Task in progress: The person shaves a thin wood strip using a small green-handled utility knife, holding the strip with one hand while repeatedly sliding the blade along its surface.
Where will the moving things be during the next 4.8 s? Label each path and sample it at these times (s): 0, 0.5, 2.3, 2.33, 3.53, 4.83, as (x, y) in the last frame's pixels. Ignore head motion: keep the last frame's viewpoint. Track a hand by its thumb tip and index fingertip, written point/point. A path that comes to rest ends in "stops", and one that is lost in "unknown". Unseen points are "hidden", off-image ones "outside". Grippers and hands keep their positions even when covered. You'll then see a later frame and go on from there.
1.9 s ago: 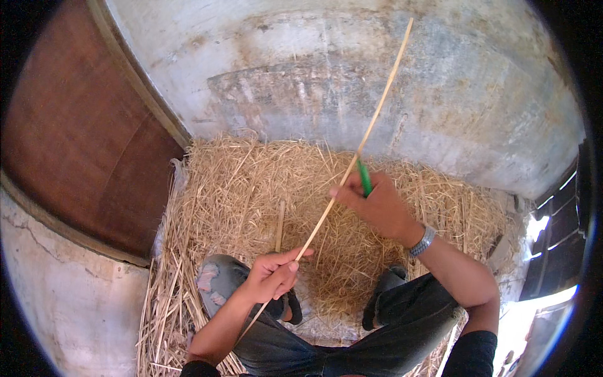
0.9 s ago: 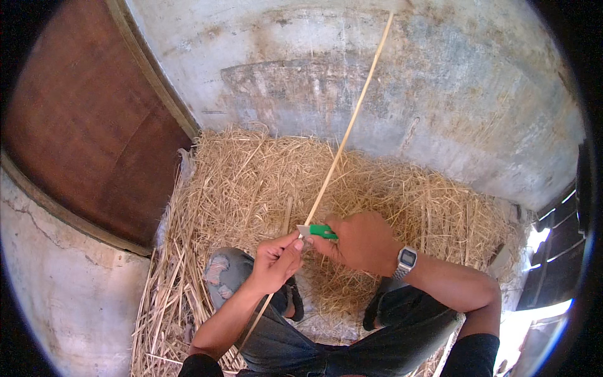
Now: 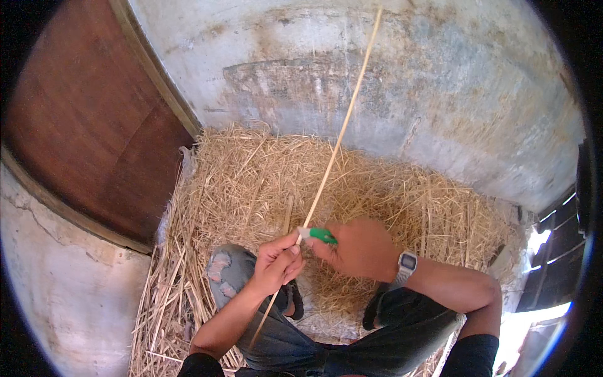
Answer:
long thin wood strip: (331, 166) (369, 185) (328, 160) (331, 160) (329, 159) (339, 165)
green-handled utility knife: (324, 236) (439, 123) (327, 220) (337, 201) (331, 214) (326, 238)
left hand: (296, 248)/(309, 230) (298, 273)/(313, 256) (300, 246)/(306, 232) (302, 250)/(308, 236) (300, 242)/(314, 237) (301, 244)/(316, 234)
right hand: (316, 243)/(340, 241) (424, 118)/(430, 141) (325, 218)/(346, 208) (336, 201)/(356, 194) (333, 204)/(353, 204) (321, 237)/(343, 229)

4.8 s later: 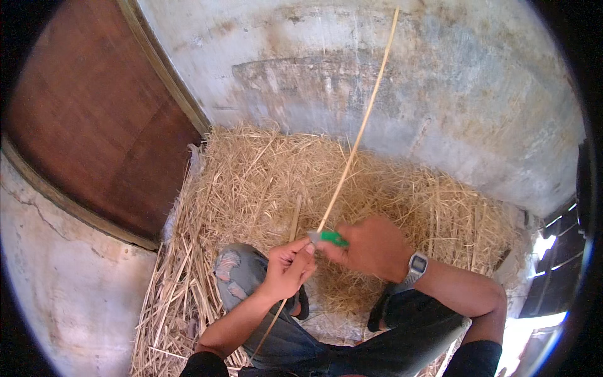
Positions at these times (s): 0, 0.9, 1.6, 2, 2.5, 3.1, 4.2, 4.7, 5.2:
long thin wood strip: (349, 166) (361, 173) (386, 186) (388, 185) (351, 172) (353, 174) (387, 187) (373, 181) (369, 178)
green-handled utility knife: (334, 239) hidden (446, 138) (455, 142) (368, 200) (362, 196) (437, 144) (459, 137) (398, 174)
left hand: (310, 245)/(324, 235) (304, 261)/(322, 251) (312, 271)/(328, 262) (311, 274)/(328, 265) (312, 249)/(332, 238) (307, 256)/(326, 248) (319, 270)/(333, 259) (316, 265)/(329, 253) (316, 259)/(331, 249)
right hand: (330, 239)/(352, 231) (427, 125)/(432, 145) (426, 126)/(431, 119) (438, 127)/(429, 135) (347, 208)/(360, 210) (347, 208)/(366, 205) (416, 133)/(418, 145) (444, 129)/(440, 133) (371, 173)/(368, 184)

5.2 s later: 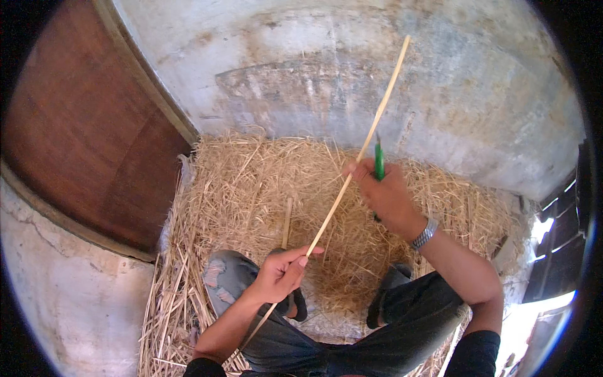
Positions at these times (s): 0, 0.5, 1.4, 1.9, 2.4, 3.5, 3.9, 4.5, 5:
long thin wood strip: (351, 175) (358, 175) (336, 165) (323, 162) (330, 167) (353, 172) (358, 172) (350, 174) (368, 174)
green-handled utility knife: (380, 169) (406, 141) (335, 215) (318, 230) (340, 204) (426, 144) (363, 192) (462, 138) (402, 158)
left hand: (303, 259)/(318, 248) (298, 264)/(317, 261) (301, 255)/(311, 240) (292, 254)/(300, 233) (293, 263)/(302, 246) (301, 273)/(309, 255) (305, 270)/(310, 254) (295, 273)/(302, 256) (300, 277)/(314, 262)
right hand: (351, 170)/(350, 182) (373, 136)/(373, 153) (306, 232)/(319, 226) (309, 242)/(333, 234) (326, 217)/(351, 210) (408, 143)/(413, 152) (346, 197)/(360, 200) (465, 109)/(458, 122) (370, 160)/(366, 169)

